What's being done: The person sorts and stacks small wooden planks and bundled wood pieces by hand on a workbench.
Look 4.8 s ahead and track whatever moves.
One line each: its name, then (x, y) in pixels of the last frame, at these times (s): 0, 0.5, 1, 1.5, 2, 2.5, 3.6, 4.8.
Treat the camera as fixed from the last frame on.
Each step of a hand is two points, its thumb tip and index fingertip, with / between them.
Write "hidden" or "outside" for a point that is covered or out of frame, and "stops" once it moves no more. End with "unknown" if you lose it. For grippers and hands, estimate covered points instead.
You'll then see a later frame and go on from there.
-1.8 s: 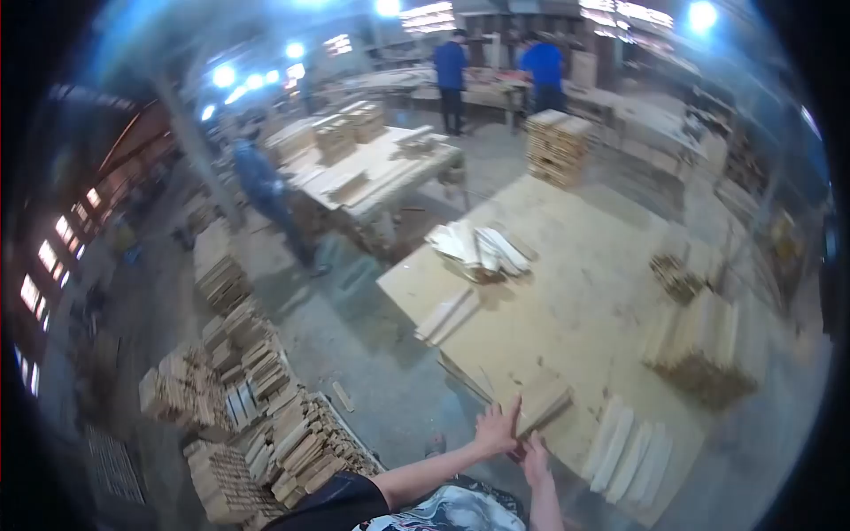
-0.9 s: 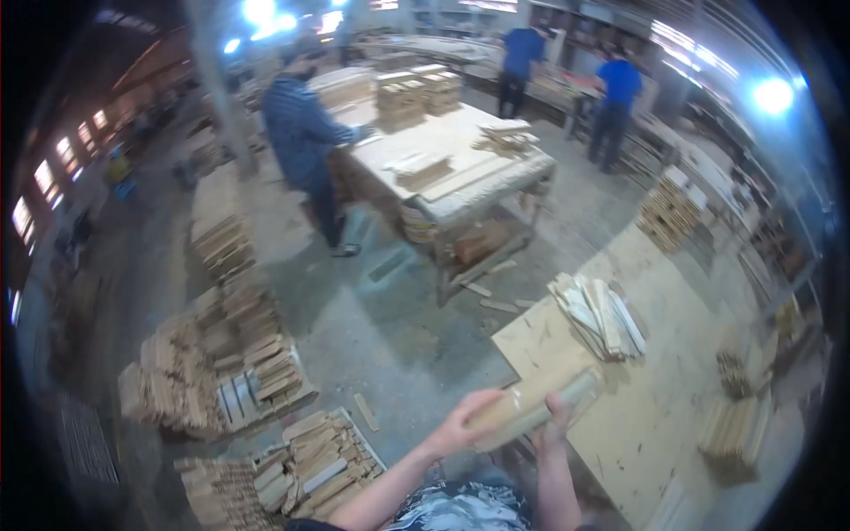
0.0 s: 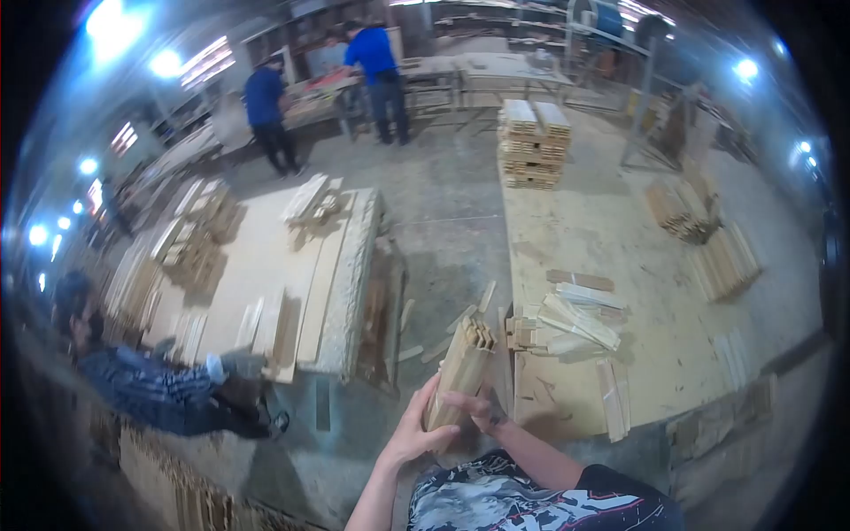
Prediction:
bundle of wooden planks: (461, 376) (488, 316) (503, 152) (541, 86) (542, 103) (530, 102) stops
left hand: (458, 431)/(438, 376) (480, 346)/(480, 312) (498, 173)/(498, 151) (525, 95)/(533, 76) (525, 108)/(536, 88) (612, 262)/(625, 243) (677, 442)/(682, 432) (729, 311)/(723, 307)
right hand: (449, 396)/(451, 362) (476, 298)/(517, 293) (535, 270)/(553, 264) (556, 249)/(571, 252) (559, 261)/(577, 265) (643, 378)/(686, 389) unknown

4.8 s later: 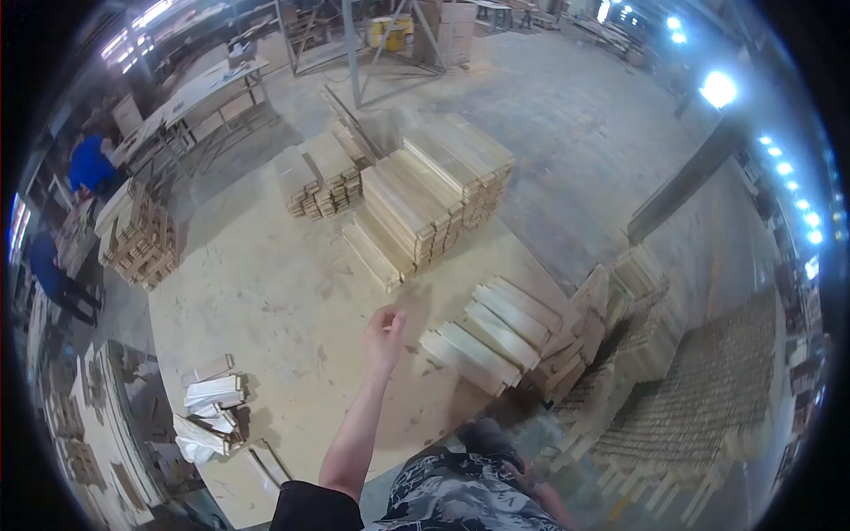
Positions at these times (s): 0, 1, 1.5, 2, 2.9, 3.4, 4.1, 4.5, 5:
bundle of wooden planks: (388, 212) (387, 200) (401, 330) (377, 414) (381, 417) (381, 417) hidden hidden hidden
pale wooden plank: hidden hidden hidden (321, 441) (295, 460) stops
pale wooden plank: hidden hidden hidden hidden (356, 435) (341, 434) (309, 445) (302, 456) (302, 456)
tan wooden plank: hidden hidden hidden hidden hidden hidden (361, 429) (335, 431) (320, 450)
left hand: (403, 314)/(396, 307) (403, 217)/(382, 231) (408, 362)/(393, 355) (389, 437)/(372, 447) (344, 473)/(322, 475) (366, 441)/(344, 439) (343, 444)/(324, 439) (357, 437)/(339, 432) (374, 428)/(355, 420)
right hand: (504, 465)/(518, 455) (549, 390)/(549, 384) (486, 386)/(476, 383) (420, 422)/(416, 386) (423, 440)/(398, 403) stops

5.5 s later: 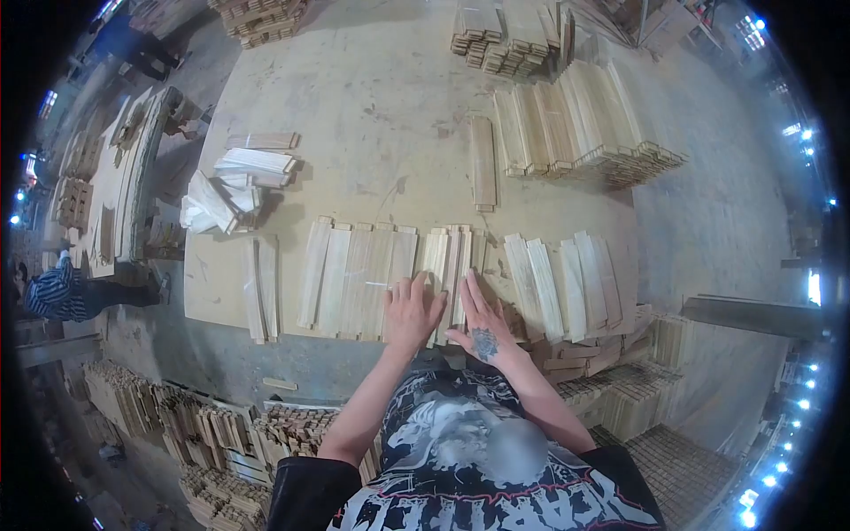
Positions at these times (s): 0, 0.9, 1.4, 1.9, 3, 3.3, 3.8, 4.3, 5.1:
pale wooden plank: (335, 279) (335, 279) (335, 279) (335, 279) (335, 279) (318, 298) (311, 306) (450, 285) (531, 268)
pinkish wooden plank: (402, 272) (390, 285) stops
streaked wooden plank: hidden (422, 269) (444, 280) stops
bunch of whitish planks: (563, 285) (563, 285) (563, 285) (561, 286) (579, 278) (579, 278) (579, 278) (579, 278) (587, 279)
left hand: (438, 293)/(424, 272) (447, 289)/(431, 282) (361, 269)/(341, 262) (297, 268)/(284, 265) (315, 304)/(301, 301) (320, 346)/(325, 351) (336, 348)/(343, 357) (259, 308)/(243, 307) (541, 295)/(524, 273)
right hand: (449, 333)/(463, 280) (464, 328)/(484, 282) (492, 323)/(502, 289) (589, 292)/(613, 277) (494, 310)/(499, 291) (468, 331)/(464, 317) (414, 334)/(409, 322) (460, 330)/(455, 323) (618, 301)/(630, 289)

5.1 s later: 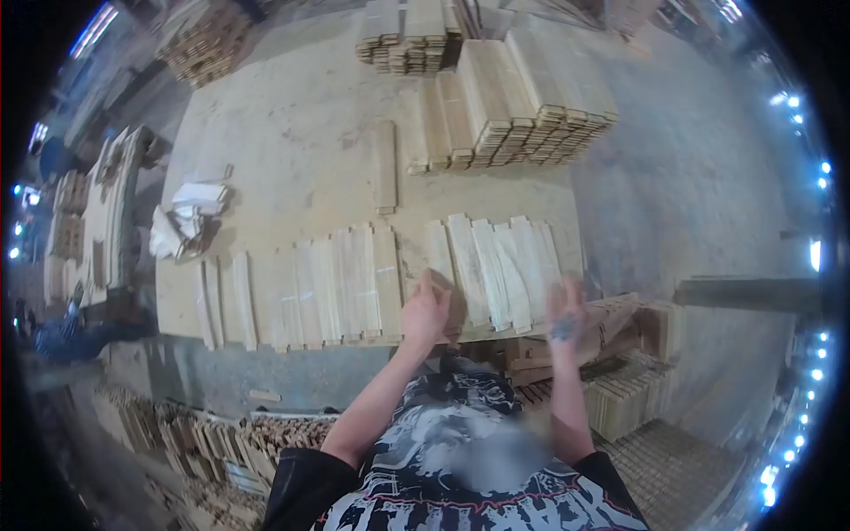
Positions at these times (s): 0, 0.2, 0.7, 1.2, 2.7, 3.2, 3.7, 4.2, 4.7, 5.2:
tan wooden plank: (305, 293) (305, 293) (305, 293) (305, 293) (305, 293) (305, 293) (305, 293) (305, 293) (280, 303) (362, 295)
yellowish wooden plank: (347, 285) (347, 285) (347, 285) (347, 285) (347, 285) (347, 285) (311, 299) (332, 288) (376, 295) (305, 299)
tan wooden plank: (388, 280) (388, 280) (388, 280) (388, 280) (360, 288) (334, 297) (332, 297) (309, 299) (287, 302) (287, 302)
left hand: (448, 294)/(429, 271) (458, 291)/(438, 269) (316, 313)/(309, 305) (364, 245)/(361, 236) (269, 326)/(261, 319) (264, 353)/(261, 347) (310, 354)/(320, 361) (343, 354)/(352, 364) (280, 351)/(289, 358) (355, 355)/(362, 360)
right hand: (548, 293)/(564, 279) (564, 293)/(574, 279) (446, 313)/(442, 308) (374, 351)/(370, 359) (374, 315)/(381, 285) (358, 329)/(367, 304) (367, 348)/(378, 340) (393, 337)/(398, 329) (390, 323)/(404, 300) (391, 304)/(393, 299)

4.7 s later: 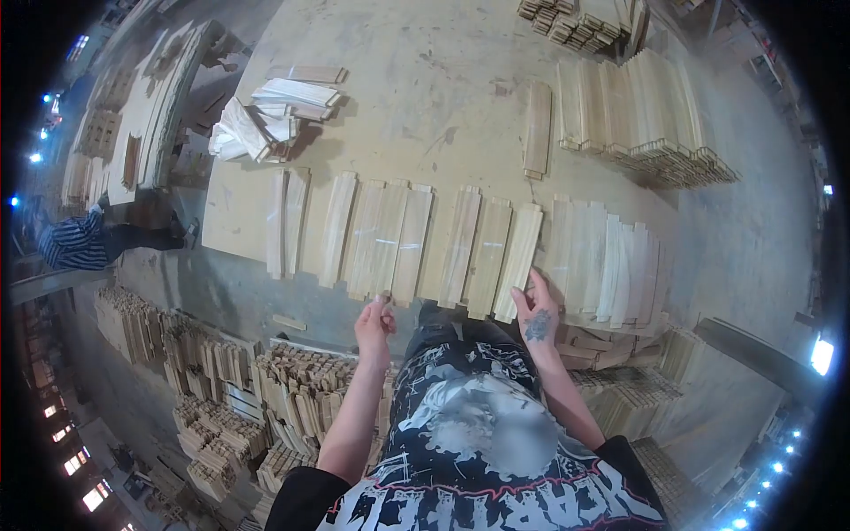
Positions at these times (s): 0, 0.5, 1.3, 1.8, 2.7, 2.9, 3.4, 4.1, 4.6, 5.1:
tan wooden plank: (388, 242) (509, 259) (471, 249) stops
yellowish wooden plank: (518, 262) (447, 245) stops
pinkish wooden plank: (276, 223) (276, 223) (276, 223) (276, 217) (298, 228) stops
pale wooden plank: (295, 222) (295, 222) (295, 222) (297, 212) (318, 230) stops
tan wooden plank: (537, 130) (537, 130) (537, 130) (535, 155) (496, 241) stops
pale wooden plank: hidden hidden hidden hidden hidden hidden hidden (562, 98) (575, 99) (550, 186)
left hand: (377, 297)/(385, 307) (484, 321)/(486, 327) (330, 285)/(337, 287) (280, 232)/(258, 229) (280, 253)/(277, 245) (272, 282)/(283, 281) (316, 294)/(326, 289) (433, 333)/(436, 323) (446, 340)/(443, 338) (442, 287)/(442, 285)
right hand: (514, 292)/(531, 271) (523, 274)/(518, 267) (512, 215)/(536, 189) (525, 195)/(549, 175) (484, 293)/(508, 256) (469, 328)/(510, 271) (457, 316)/(489, 262) (496, 276)/(528, 243) (560, 147)/(575, 141) (545, 245)/(541, 241)

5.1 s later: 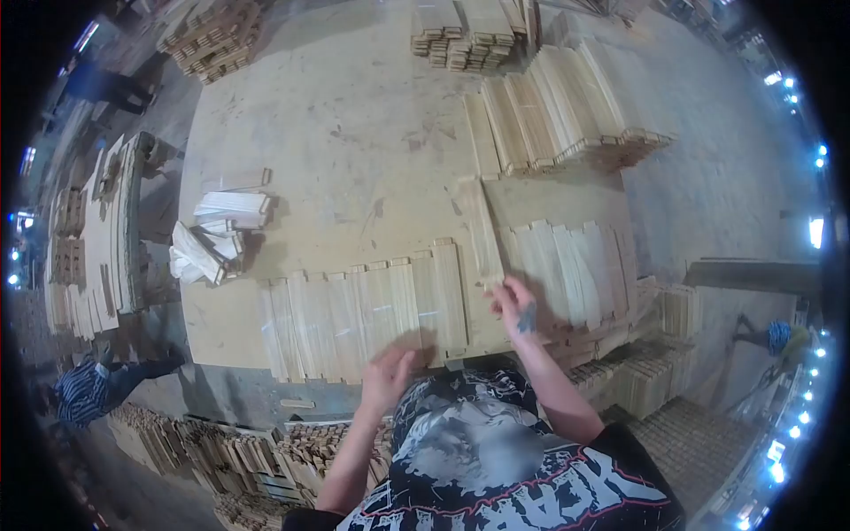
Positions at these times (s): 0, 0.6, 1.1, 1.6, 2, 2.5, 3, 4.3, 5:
tan wooden plank: (382, 315) (382, 315) (382, 315) (382, 315) (382, 315) (382, 315) (347, 318) hidden hidden
pale wooden plank: (481, 232) (480, 286) (471, 290) (477, 300) (477, 300) (477, 300) (477, 300) hidden hidden
yellowish wooden plank: (481, 135) (481, 135) (481, 135) (483, 129) (467, 247) (447, 278) (449, 297) hidden hidden
left hand: (410, 356)/(411, 354) (424, 326)/(426, 328) (446, 273)/(447, 276) (489, 161)/(469, 144) (472, 296)/(453, 285) (456, 323)/(426, 288) (365, 346)/(342, 338) (413, 324)/(404, 307) (515, 167)/(488, 125)
right hand: (496, 285)/(492, 281) (486, 332)/(507, 303) (484, 340)/(489, 305) (541, 321)/(544, 296) (606, 283)/(611, 273) (520, 318)/(523, 300) (487, 317)/(494, 293) (468, 315)/(474, 291) (569, 317)/(573, 297)

